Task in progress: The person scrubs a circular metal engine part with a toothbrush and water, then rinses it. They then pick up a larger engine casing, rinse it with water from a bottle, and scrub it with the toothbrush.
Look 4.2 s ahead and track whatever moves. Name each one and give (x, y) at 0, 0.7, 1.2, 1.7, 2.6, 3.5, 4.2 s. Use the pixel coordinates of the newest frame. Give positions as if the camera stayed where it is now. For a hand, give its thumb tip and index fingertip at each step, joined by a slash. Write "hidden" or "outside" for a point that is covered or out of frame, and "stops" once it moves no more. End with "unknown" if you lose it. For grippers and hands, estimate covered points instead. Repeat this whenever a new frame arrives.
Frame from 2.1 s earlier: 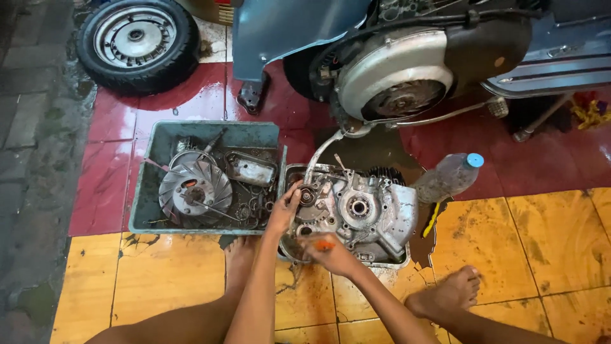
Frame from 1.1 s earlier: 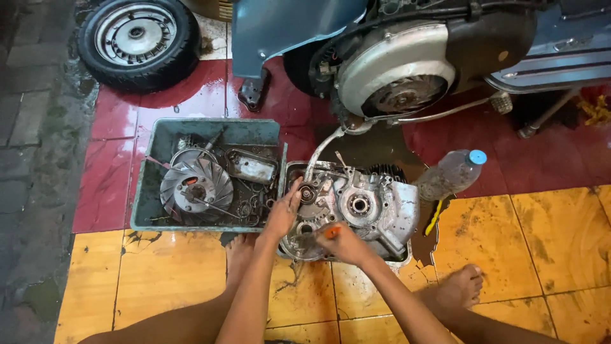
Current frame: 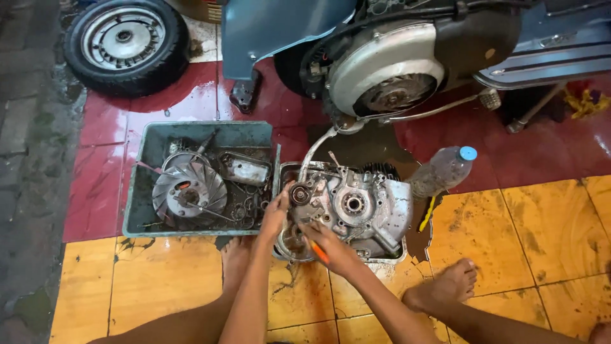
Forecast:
orange-handled cleaning brush: (315, 247) (325, 256) (332, 250) (342, 239) (341, 233) (335, 205) (345, 195)
left hand: (286, 190)/(291, 183) (289, 190)/(289, 189) (287, 192)/(286, 190) stops
right hand: (311, 232)/(302, 222) (317, 260)/(305, 246) (320, 255)/(323, 260) (328, 243)/(325, 246) (335, 244)/(341, 245) (325, 210)/(316, 201) (328, 194)/(321, 200)

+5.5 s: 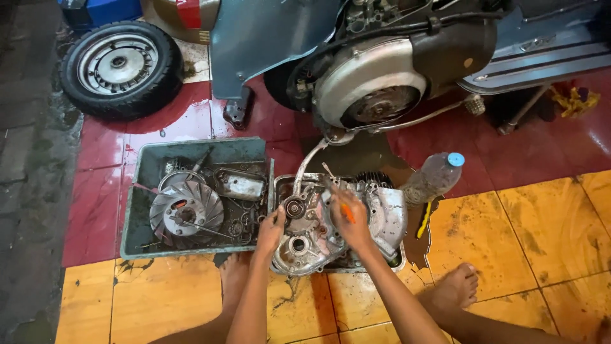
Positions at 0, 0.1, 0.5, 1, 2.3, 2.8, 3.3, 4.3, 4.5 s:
orange-handled cleaning brush: (344, 207) (340, 213) (337, 214) (335, 208) (342, 212) (339, 219) (336, 234) (315, 246) (317, 247)
right hand: (332, 203)/(327, 190) (326, 211)/(320, 206) (320, 213)/(317, 215) (325, 214)/(320, 214) (325, 214)/(327, 224) (328, 223)/(324, 231) (322, 241)/(322, 244) (298, 251)/(295, 248) (305, 259)/(299, 259)

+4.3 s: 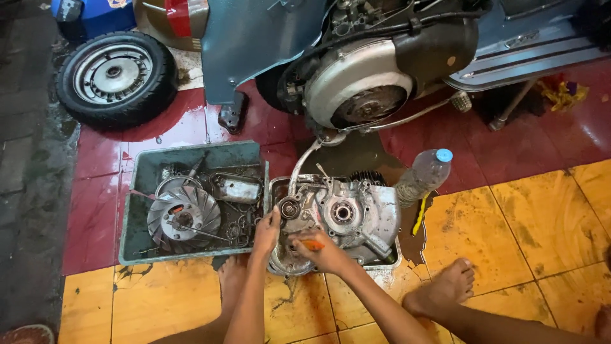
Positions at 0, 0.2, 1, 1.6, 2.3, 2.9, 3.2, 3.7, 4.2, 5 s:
orange-handled cleaning brush: (309, 245) (311, 246) (333, 231) (345, 235) (359, 236) (367, 216) (358, 223) (360, 220) (365, 216) (364, 205)
left hand: (277, 208)/(276, 214) (276, 208)/(276, 214) (285, 206)/(279, 209) (286, 204)/(279, 207) (287, 206)/(281, 208) (323, 194)/(320, 181) (322, 204)/(329, 185) (316, 214)/(327, 185) (318, 214)/(329, 186) (312, 213)/(322, 185)
right hand: (292, 250)/(290, 248) (300, 258)/(295, 258) (331, 246)/(336, 244) (340, 247)/(346, 253) (356, 257)/(362, 256) (350, 214)/(345, 218) (342, 225)/(337, 230) (345, 226)/(340, 231) (345, 214)/(339, 209) (345, 198)/(341, 193)

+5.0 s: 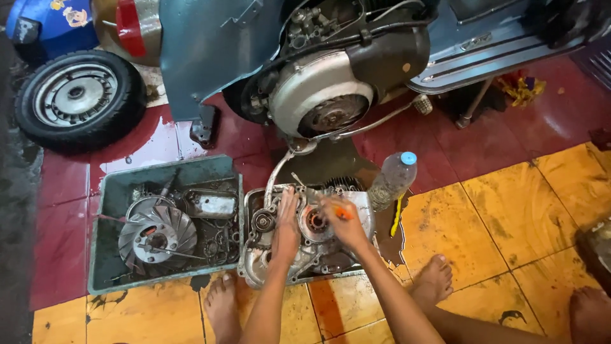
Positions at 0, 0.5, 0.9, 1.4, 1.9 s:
orange-handled cleaning brush: (339, 211) (327, 216) (326, 214) (329, 213) (336, 203)

